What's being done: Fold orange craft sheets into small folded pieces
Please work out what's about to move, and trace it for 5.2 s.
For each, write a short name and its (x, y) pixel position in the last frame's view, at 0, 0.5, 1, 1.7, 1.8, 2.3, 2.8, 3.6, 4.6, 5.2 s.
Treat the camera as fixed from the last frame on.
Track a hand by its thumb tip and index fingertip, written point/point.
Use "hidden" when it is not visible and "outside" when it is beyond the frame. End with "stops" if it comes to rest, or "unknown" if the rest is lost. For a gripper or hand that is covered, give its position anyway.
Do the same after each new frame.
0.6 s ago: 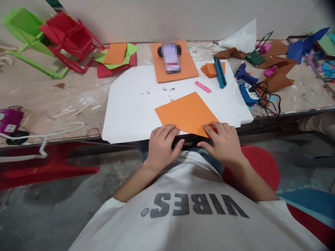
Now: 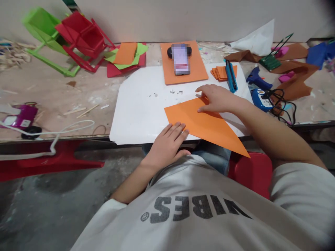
left hand: (192, 153)/(188, 131) (192, 150)/(188, 132) (191, 147)/(189, 132) (190, 146)/(188, 132) (190, 146)/(188, 132) (190, 146)/(187, 132) (190, 146)/(187, 132) (180, 132)/(166, 120) (189, 144)/(189, 134) (194, 153)/(183, 127)
right hand: (197, 110)/(194, 94) (193, 108)/(190, 91) (182, 98)/(184, 91) (182, 91)/(177, 87) (181, 93)/(177, 86) (184, 95)/(178, 87) (191, 112)/(188, 96) (199, 108)/(196, 111) (197, 148)/(181, 124) (196, 150)/(180, 125)

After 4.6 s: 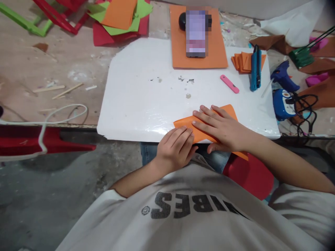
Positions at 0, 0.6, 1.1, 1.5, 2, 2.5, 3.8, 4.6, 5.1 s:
left hand: (195, 146)/(197, 135) (200, 157)/(191, 127) (198, 153)/(190, 127) (190, 149)/(185, 127) (190, 148)/(184, 129) (199, 149)/(192, 127) (200, 147)/(192, 132) (191, 145)/(186, 127) (187, 140)/(186, 127)
right hand: (202, 151)/(189, 123) (202, 153)/(187, 124) (202, 149)/(187, 123) (202, 150)/(187, 120) (201, 151)/(187, 120) (201, 150)/(188, 120) (213, 142)/(204, 115) (225, 136)/(220, 110) (243, 131)/(228, 122)

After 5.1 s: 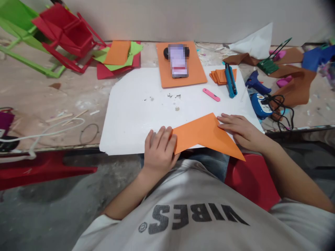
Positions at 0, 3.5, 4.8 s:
large orange craft sheet: (203, 134) (183, 132) (181, 120)
small pink paper cutter: (211, 95) (211, 95) (204, 102)
left hand: (181, 148)/(178, 135) (187, 155)/(187, 145) (190, 138)/(185, 120)
right hand: (231, 133)/(215, 126) (200, 117)/(190, 107) (203, 102)/(206, 104)

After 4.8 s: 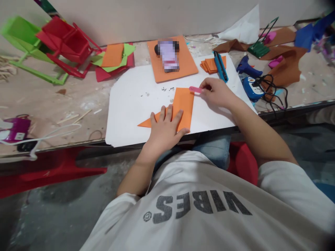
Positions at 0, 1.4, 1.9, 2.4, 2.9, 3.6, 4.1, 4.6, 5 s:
small pink paper cutter: (197, 91) (193, 107) (196, 92) (197, 84) (197, 98) (191, 121) (192, 131) (193, 121) (193, 112)
left hand: (186, 127)/(181, 110) (184, 132)/(192, 128) (184, 132)/(192, 128) (194, 142)/(192, 119) (185, 106)/(188, 97) (185, 107)/(188, 97) (188, 110)/(188, 96) (190, 122)/(189, 95) (192, 123)/(189, 95)
right hand: (195, 91)/(199, 93) (194, 108)/(197, 112) (193, 92)/(197, 97) (197, 86)/(196, 85) (199, 96)/(195, 98) (192, 117)/(194, 121) (194, 125)/(195, 129) (194, 119)/(199, 121) (192, 110)/(197, 114)

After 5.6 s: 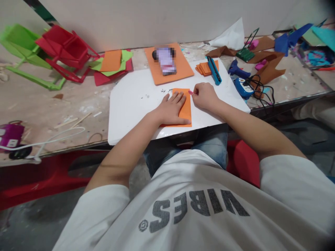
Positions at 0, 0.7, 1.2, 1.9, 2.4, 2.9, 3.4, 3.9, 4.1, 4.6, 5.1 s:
large orange craft sheet: (178, 110) (178, 110) (178, 112) (178, 110) (179, 109) (179, 109) (178, 110) (178, 111) (181, 115) (181, 112) (175, 132)
small pink paper cutter: (192, 93) (195, 93) (192, 103) (194, 121) (193, 125) (195, 126) (206, 102) (215, 99) stops
left hand: (190, 121)/(185, 95) (186, 111)/(184, 96) (184, 108)/(185, 96) (189, 114)/(186, 95) (190, 114)/(186, 95) (190, 114)/(187, 95) (177, 97)/(177, 88) (172, 95)/(172, 91) (182, 103)/(179, 100) (177, 128)/(178, 120) (159, 106)/(159, 103)
right hand: (190, 91)/(193, 96) (190, 91)/(191, 93) (191, 101)/(188, 103) (191, 118)/(188, 121) (193, 121)/(189, 125) (193, 125)/(191, 127) (204, 104)/(201, 99) (189, 102)/(184, 99) (189, 106)/(182, 95) (199, 107)/(194, 107) (195, 101)/(194, 83)

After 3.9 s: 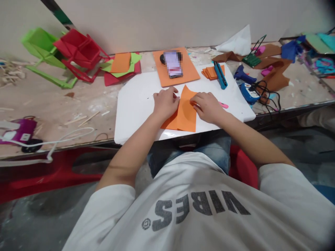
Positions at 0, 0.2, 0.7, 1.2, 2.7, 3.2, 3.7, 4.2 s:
large orange craft sheet: (183, 113) (186, 117) (186, 114) (180, 134) (183, 138) (183, 131) stops
left hand: (178, 98)/(178, 94) (187, 106)/(185, 102) (182, 130)/(184, 122) (167, 108)/(167, 105) (184, 128)/(189, 113) (188, 126)/(189, 118) (190, 126)/(192, 112) (191, 126)/(192, 111)
right hand: (195, 105)/(190, 102) (195, 109)/(188, 98) (205, 111)/(200, 110) (202, 105)/(202, 87) (205, 109)/(203, 110) (205, 110)/(204, 110) (208, 108)/(204, 110) (210, 112)/(206, 112)

